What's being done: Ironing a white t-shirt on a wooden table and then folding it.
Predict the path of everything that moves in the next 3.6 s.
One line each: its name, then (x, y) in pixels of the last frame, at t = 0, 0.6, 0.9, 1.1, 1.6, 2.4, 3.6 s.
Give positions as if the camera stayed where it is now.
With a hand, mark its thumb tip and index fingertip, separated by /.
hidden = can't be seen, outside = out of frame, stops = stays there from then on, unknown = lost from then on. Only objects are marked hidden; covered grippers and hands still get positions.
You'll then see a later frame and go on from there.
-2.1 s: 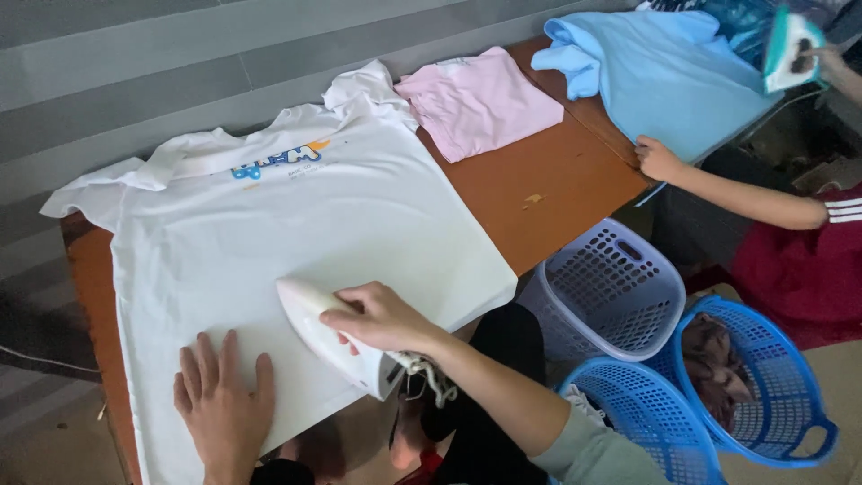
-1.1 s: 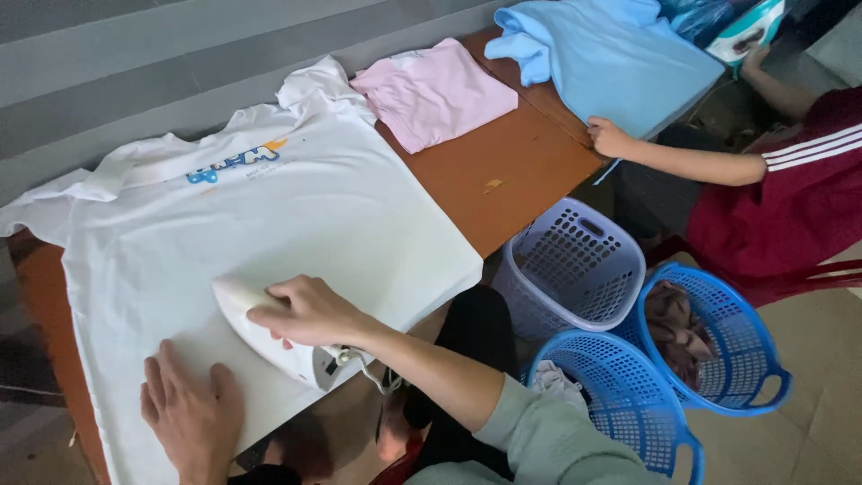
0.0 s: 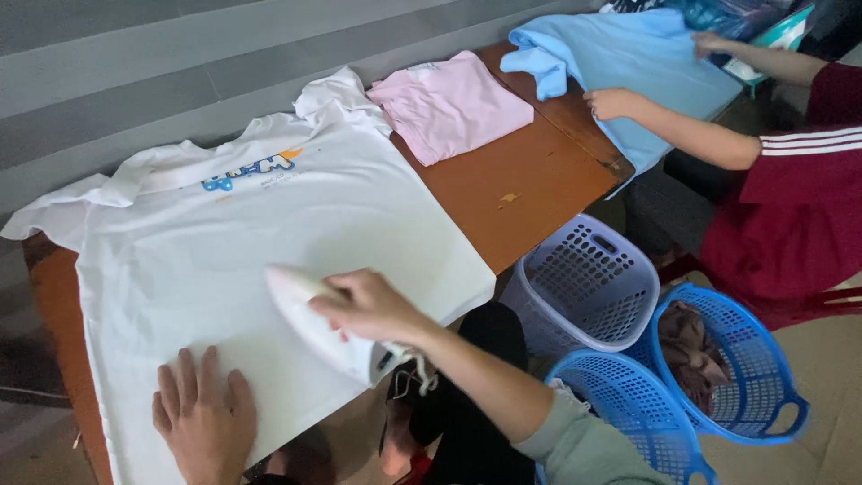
white clothes iron: (331, 327) (416, 284) (446, 271) (374, 311) (353, 320) (443, 265) (406, 290)
left hand: (231, 379)/(211, 353) (235, 381)/(210, 351) (212, 404)/(183, 378) (211, 407)/(181, 380) (207, 408)/(180, 383) (208, 416)/(173, 388) (207, 413)/(173, 387)
right hand: (315, 305)/(320, 316) (410, 259)/(411, 271) (431, 245)/(430, 251) (370, 282)/(374, 294) (345, 298)/(350, 309) (439, 233)/(437, 245) (397, 262)/(410, 287)

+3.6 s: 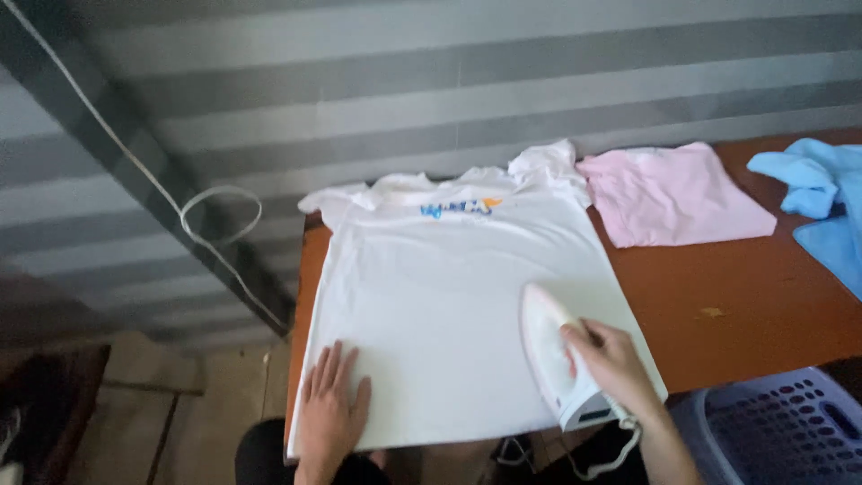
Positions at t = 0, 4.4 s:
left hand: (367, 382)/(354, 350) (258, 330)/(273, 334)
right hand: (566, 331)/(571, 360) (550, 331)/(544, 339)

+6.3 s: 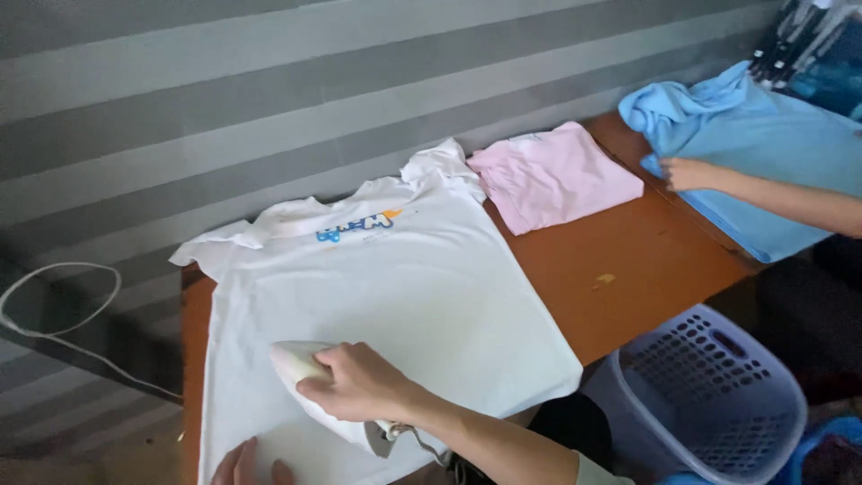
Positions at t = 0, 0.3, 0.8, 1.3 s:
white clothes iron: (330, 397) (340, 406) (429, 329) (405, 368)
right hand: (306, 386)/(340, 392) (325, 387)/(353, 391) (421, 310)/(440, 314) (386, 348)/(414, 353)

